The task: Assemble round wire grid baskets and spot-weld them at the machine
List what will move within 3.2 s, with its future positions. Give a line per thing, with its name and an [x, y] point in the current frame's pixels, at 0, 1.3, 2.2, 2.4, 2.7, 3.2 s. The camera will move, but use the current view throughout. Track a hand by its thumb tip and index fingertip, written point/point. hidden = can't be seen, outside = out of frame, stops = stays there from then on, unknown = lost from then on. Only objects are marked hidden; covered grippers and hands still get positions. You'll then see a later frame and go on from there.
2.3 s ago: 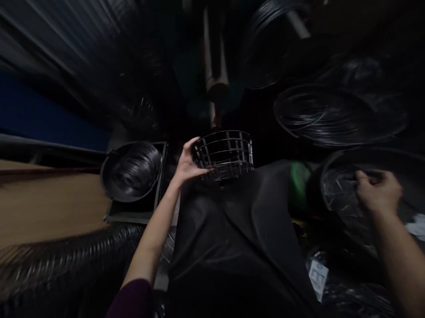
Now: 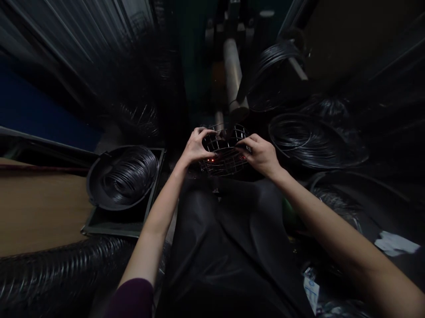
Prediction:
left hand: [216, 155]/[215, 133] [213, 172]/[207, 149] [218, 164]/[219, 143] [218, 163]/[219, 141] [220, 161]/[217, 138] [218, 147]/[214, 126]
right hand: [237, 147]/[237, 145] [246, 180]/[242, 174] [234, 161]/[225, 155] [232, 159]/[226, 153] [237, 156]/[232, 152] [237, 142]/[237, 141]

